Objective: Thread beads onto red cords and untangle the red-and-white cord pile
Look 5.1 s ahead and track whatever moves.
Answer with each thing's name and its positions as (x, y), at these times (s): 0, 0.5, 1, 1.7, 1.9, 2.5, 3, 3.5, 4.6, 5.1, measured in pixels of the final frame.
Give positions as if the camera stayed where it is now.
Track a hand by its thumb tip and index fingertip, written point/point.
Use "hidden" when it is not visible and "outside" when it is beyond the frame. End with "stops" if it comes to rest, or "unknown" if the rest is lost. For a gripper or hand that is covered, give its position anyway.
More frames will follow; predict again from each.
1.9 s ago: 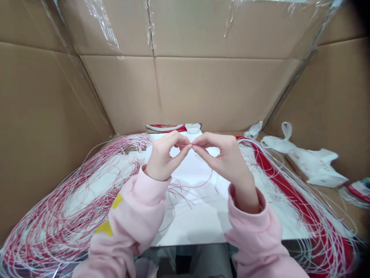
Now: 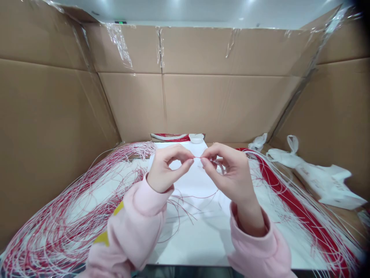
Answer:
red cord with white beads: (221, 168) (213, 171) (214, 171) (218, 177) (218, 177) (217, 178) (217, 179) (214, 180) (220, 181) (221, 183)
left hand: (193, 162)/(193, 160) (190, 162)/(190, 163) (193, 163)/(192, 162) (192, 163)/(191, 161) (194, 165)/(192, 163) (198, 172)/(193, 169) (197, 171)/(194, 169) (195, 170)/(191, 170) (193, 169)/(194, 167) (194, 172)/(194, 167)
right hand: (204, 161)/(203, 164) (197, 165)/(196, 168) (197, 165)/(198, 167) (204, 172)/(203, 174) (204, 171)/(202, 174) (200, 173)/(199, 175) (201, 172)/(199, 173) (199, 174)/(197, 174) (204, 175)/(204, 178) (206, 177)/(204, 180)

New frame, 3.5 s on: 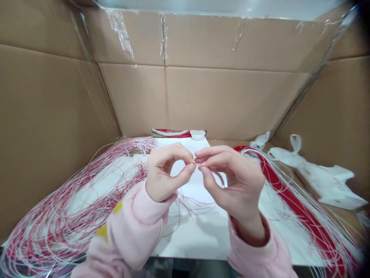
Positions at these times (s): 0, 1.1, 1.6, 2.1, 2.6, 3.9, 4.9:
red cord with white beads: (221, 178) (227, 179) (228, 181) (228, 181) (227, 181) (219, 197) (229, 173)
left hand: (200, 167)/(196, 166) (198, 166)/(200, 163) (199, 168)/(199, 163) (199, 168)/(199, 163) (200, 168)/(201, 164) (198, 166)/(203, 166) unknown
right hand: (204, 171)/(202, 171) (210, 172)/(210, 175) (211, 173)/(211, 177) (209, 174)/(210, 176) (210, 173)/(210, 178) (209, 168)/(204, 168) (213, 172)/(211, 176)

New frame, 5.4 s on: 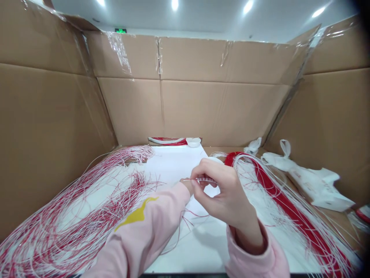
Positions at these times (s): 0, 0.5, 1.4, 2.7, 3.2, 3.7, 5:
red cord with white beads: (210, 181) (223, 183) (220, 183) (220, 186) (219, 190) (218, 189) (216, 186)
right hand: (197, 183)/(195, 186) (206, 176)/(204, 176) (203, 178)/(201, 178) (204, 181)/(201, 184) (202, 184)/(200, 186) (201, 183)/(198, 185) (199, 180)/(197, 182)

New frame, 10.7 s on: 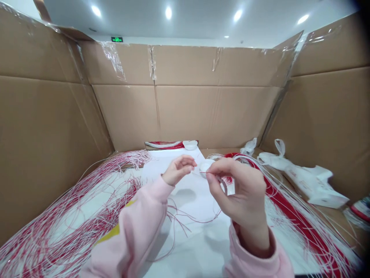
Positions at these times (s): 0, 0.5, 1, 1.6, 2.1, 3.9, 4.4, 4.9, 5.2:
red cord with white beads: (224, 185) (212, 190) (209, 190) (209, 190) (209, 191) (201, 189) (204, 190) (194, 178) (199, 186)
left hand: (192, 166)/(192, 164) (176, 171)/(170, 172) (178, 172)/(171, 170) (179, 174)/(171, 171) (180, 177)/(169, 180) (174, 174)/(176, 176) (178, 174)/(179, 175) (176, 174)/(176, 175) (177, 176)/(178, 178)
right hand: (210, 176)/(210, 178) (195, 182)/(192, 185) (192, 181)/(189, 184) (191, 181)/(190, 184) (191, 184)/(189, 187) unknown

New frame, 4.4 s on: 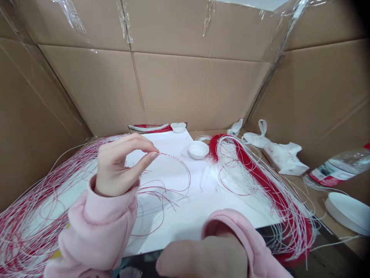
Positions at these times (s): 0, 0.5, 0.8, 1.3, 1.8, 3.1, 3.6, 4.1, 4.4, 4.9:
red cord with white beads: (188, 170) (177, 158) (182, 166) (183, 188) (179, 184) (179, 180) (178, 160) (177, 159) (177, 159) (177, 163)
left hand: (159, 154)/(159, 156) (157, 155)/(157, 156) (158, 157)/(159, 159) (154, 154)/(155, 156) (154, 151)/(155, 155) (156, 152)/(157, 150) (158, 149)/(158, 149) (155, 150)/(155, 149) (155, 154)/(158, 155) (157, 154)/(156, 165)

